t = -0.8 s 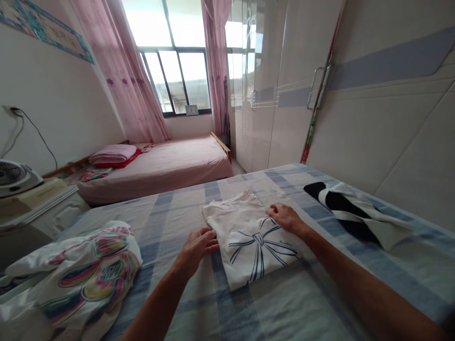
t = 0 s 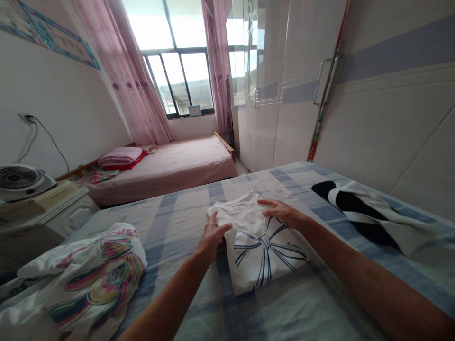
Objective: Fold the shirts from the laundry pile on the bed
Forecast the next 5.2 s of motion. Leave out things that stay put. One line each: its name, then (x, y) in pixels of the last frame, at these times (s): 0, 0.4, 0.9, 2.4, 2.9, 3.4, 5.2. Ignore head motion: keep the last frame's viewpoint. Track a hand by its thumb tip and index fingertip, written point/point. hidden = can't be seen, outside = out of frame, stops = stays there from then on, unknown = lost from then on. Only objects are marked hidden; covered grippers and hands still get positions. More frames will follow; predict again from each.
white T-shirt with blue bow print: (255, 239) (246, 183) (248, 225) (384, 213) (372, 207) (373, 206) (386, 214)
left hand: (231, 224)/(216, 212) (223, 190)/(221, 181) (238, 261)/(249, 245) (243, 250)/(246, 236) (244, 253)/(249, 243) (242, 259)/(253, 250) unknown
right hand: (262, 212)/(257, 202) (275, 179)/(267, 171) (291, 230)/(293, 223) (385, 195)/(379, 197) (368, 186)/(371, 175) (331, 201)/(331, 191) (261, 231)/(259, 219)

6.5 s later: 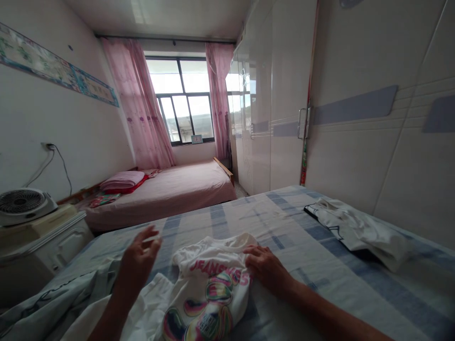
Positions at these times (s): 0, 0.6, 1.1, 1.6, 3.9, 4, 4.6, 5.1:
white T-shirt with colorful Jeanswest print: (203, 298) (205, 296) (212, 300) (215, 301) (206, 267) (200, 271) (217, 225) (235, 252)
left hand: (162, 240)/(153, 227) (188, 245)/(185, 225) (219, 270)/(219, 276) (216, 271)/(217, 277) (181, 233)/(182, 237) (166, 227)/(166, 229) (206, 172)/(206, 168) (200, 307)/(202, 317)
right hand: (249, 265)/(246, 269) (260, 258)/(251, 251) (255, 257)/(252, 261) (256, 259)/(252, 263) (254, 225)/(251, 226) (259, 220)/(259, 220) (312, 210)/(309, 212) (319, 246)/(318, 246)

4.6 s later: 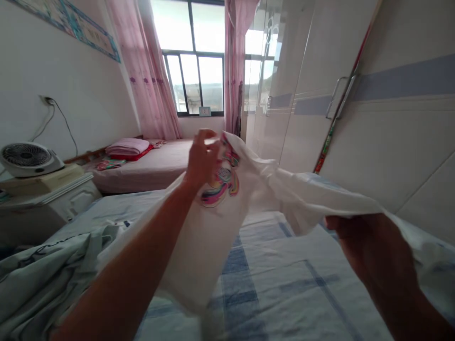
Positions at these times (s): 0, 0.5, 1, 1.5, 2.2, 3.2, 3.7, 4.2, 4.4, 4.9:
white T-shirt with colorful Jeanswest print: (224, 208) (240, 237) (235, 241) (262, 161) (247, 260) (238, 253) (235, 254) (238, 264) (237, 262) (236, 260)
left hand: (216, 143)/(217, 138) (198, 288)/(199, 297) (158, 209)/(159, 214) (122, 119)/(128, 129) (156, 272)/(153, 281) (162, 218)/(160, 220) (155, 210)/(151, 216) (168, 234)/(153, 220) (168, 234)/(164, 223) (161, 243)/(154, 253)
right hand: (355, 206)/(348, 208) (340, 245)/(337, 244) (362, 205)/(359, 205) (411, 138)/(391, 139) (411, 300)/(417, 295) (266, 192)/(269, 197) unknown

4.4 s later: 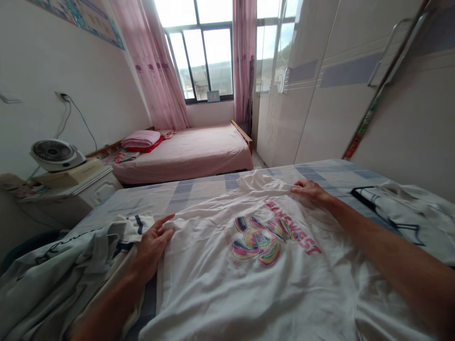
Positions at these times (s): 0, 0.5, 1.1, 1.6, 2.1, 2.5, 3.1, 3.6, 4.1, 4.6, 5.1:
white T-shirt with colorful Jeanswest print: (252, 260) (252, 258) (253, 259) (255, 256) (254, 253) (245, 232) (255, 142) (259, 231) (267, 250) (271, 252) (270, 257)
left hand: (176, 230)/(173, 216) (170, 239)/(164, 247) (169, 232)/(169, 229) (181, 234)/(178, 235) (181, 231)/(176, 226) unknown
right hand: (292, 188)/(293, 189) (299, 189)/(298, 181) (297, 190)/(296, 182) (296, 190)/(295, 182) (294, 190)/(292, 183) (360, 134)/(358, 121) (411, 121)/(406, 105) (360, 235)/(352, 221) (393, 251)/(386, 244) (383, 247)/(377, 248) (405, 272)/(398, 273)

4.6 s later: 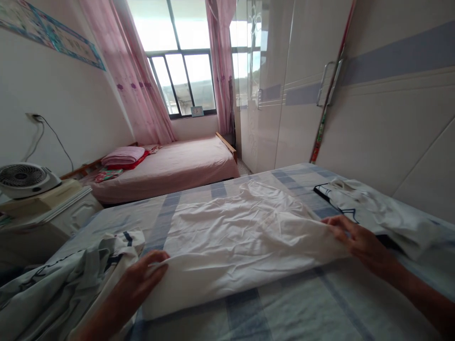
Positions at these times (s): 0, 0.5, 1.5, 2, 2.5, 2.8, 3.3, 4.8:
white T-shirt with colorful Jeanswest print: (249, 244) (250, 251) (235, 240) (248, 246) (248, 246) (242, 241) stops
left hand: (170, 268)/(168, 268) (170, 276)/(166, 285) (181, 201)/(180, 202) (200, 214)/(203, 206) (211, 230)/(213, 222) (231, 250)/(235, 231) (232, 252)/(234, 231) (177, 298)/(179, 279)
right hand: (328, 227)/(327, 230) (346, 245)/(345, 248) (265, 176)/(267, 176) (252, 195)/(249, 186) (248, 203)/(245, 201) (247, 190)/(245, 188) (239, 197)/(237, 189) (302, 233)/(295, 220)

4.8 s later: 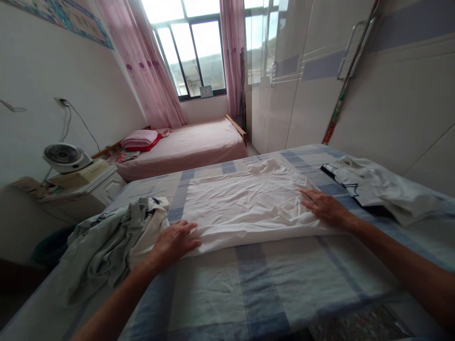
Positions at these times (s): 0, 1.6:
white T-shirt with colorful Jeanswest print: (249, 206) (255, 195)
left hand: (198, 240)/(198, 230) (190, 217)/(185, 203)
right hand: (303, 202)/(298, 192) (333, 198)/(331, 190)

